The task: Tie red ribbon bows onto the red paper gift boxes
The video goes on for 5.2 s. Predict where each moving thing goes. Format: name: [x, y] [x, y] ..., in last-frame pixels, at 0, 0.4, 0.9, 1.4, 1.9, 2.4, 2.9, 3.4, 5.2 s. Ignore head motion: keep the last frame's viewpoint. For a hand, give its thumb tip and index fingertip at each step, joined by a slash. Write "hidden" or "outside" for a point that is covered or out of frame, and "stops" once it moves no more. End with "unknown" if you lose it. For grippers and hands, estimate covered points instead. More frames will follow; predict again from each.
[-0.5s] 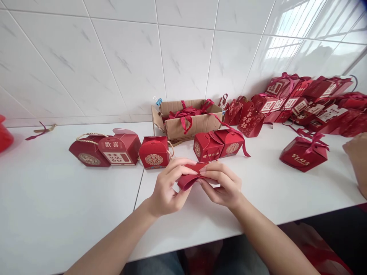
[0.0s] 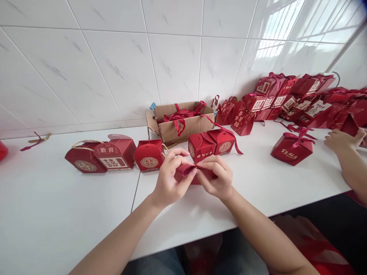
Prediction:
plain red paper gift box with fold-over flap: [194, 173] [194, 166] [243, 170] [258, 135] [248, 131] [241, 120] [240, 116] stops
left hand: [194, 170]/[193, 169] [190, 162]/[180, 140] [192, 181]/[187, 162] [192, 182]/[189, 164] [188, 179]/[184, 161] [189, 177]/[184, 161] [187, 178]/[182, 162] [183, 176]/[182, 165] [192, 188]/[191, 181]
right hand: [199, 170]/[199, 167] [194, 162]/[201, 144] [243, 185]/[247, 167] [252, 146]/[267, 145] [244, 142]/[254, 142] [234, 131]/[244, 132] [233, 127]/[248, 126] [238, 128]/[247, 124] unknown

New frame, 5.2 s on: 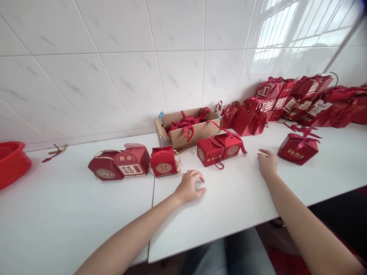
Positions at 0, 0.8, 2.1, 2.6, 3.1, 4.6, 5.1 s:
small red gift box with gold rope handles: [164, 162] [164, 162] [164, 162] [164, 162] [163, 163] [198, 154] [198, 154]
left hand: [204, 191]/[204, 185] [208, 192]/[207, 185] [207, 193]/[207, 186] [205, 196]/[207, 187] [157, 165]/[154, 152] [134, 108]/[133, 102] [155, 113]/[155, 108]

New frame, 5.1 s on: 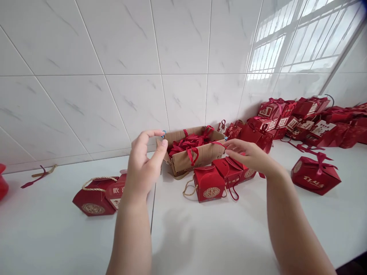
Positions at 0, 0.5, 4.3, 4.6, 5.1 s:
small red gift box with gold rope handles: [209, 184] [211, 182] [202, 186] [201, 188] [205, 194]
red satin ribbon: hidden hidden [274, 222] [243, 226] [243, 227]
left hand: [164, 141]/[163, 135] [175, 161]/[181, 153] [204, 190]/[192, 167] [204, 187]/[187, 182] [222, 177]/[212, 182]
right hand: [228, 152]/[223, 149] [209, 184]/[200, 168] [260, 169]/[262, 166] [224, 175]/[220, 173] [219, 187]/[219, 174]

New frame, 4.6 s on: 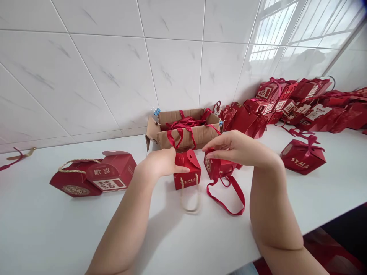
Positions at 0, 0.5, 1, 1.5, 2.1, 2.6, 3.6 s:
red satin ribbon: [224, 205] [223, 206] [220, 197] [217, 198] [215, 192] stops
left hand: [190, 169]/[173, 164] [207, 157]/[196, 163] [193, 139]/[184, 150] [192, 165]/[185, 162] [196, 164]/[191, 164] [191, 156]/[190, 158] [188, 158]/[190, 159]
right hand: [209, 156]/[205, 154] [202, 168]/[204, 155] [204, 146]/[211, 153] [203, 150]/[213, 150] [202, 156]/[211, 153] [203, 154]/[211, 157] [201, 155]/[198, 158]

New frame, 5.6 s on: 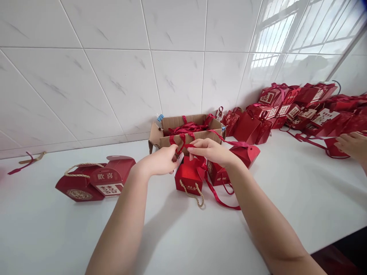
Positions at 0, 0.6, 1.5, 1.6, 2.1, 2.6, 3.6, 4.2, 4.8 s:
small red gift box with gold rope handles: [190, 176] [192, 177] [192, 179] [192, 177] [193, 189] stops
red satin ribbon: [211, 188] [212, 188] [212, 190] [210, 186] [183, 161] [183, 161] [186, 170] [188, 173] [191, 175]
left hand: [183, 163]/[179, 159] [180, 166]/[182, 158] [182, 158]/[179, 160] [182, 148]/[179, 151] [153, 120]/[154, 122] [136, 113]/[130, 116] [126, 109]/[131, 116] [164, 104]/[157, 99] [189, 100]/[179, 102]
right hand: [187, 150]/[193, 161] [184, 162]/[188, 172] [182, 161]/[196, 165] [187, 154]/[197, 161] [210, 176]/[199, 155] [212, 166]/[200, 153] [212, 141]/[211, 142] [216, 112]/[218, 123] [201, 104]/[200, 116]

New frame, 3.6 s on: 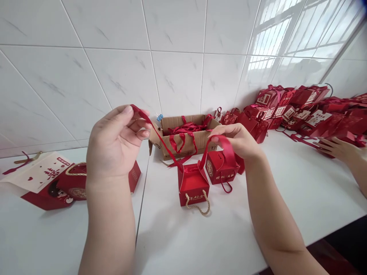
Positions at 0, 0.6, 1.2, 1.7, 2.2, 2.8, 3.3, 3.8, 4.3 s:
red satin ribbon: [189, 167] [190, 169] [194, 172] [193, 168] [196, 167] [196, 162] [194, 159] [197, 155] [197, 152]
left hand: [133, 108]/[139, 114] [169, 103]/[162, 99] [193, 99]/[183, 102] [202, 99]/[192, 99] [207, 108]/[195, 111] [197, 132]/[196, 133] [195, 126]/[189, 125] [196, 124]/[196, 122] [195, 125]/[198, 103]
right hand: [213, 140]/[212, 141] [218, 112]/[220, 122] [205, 104]/[203, 115] [197, 113]/[192, 122] [202, 109]/[197, 113] [200, 119]/[194, 119] [201, 135]/[203, 143] [194, 130]/[200, 141] [196, 119]/[190, 126]

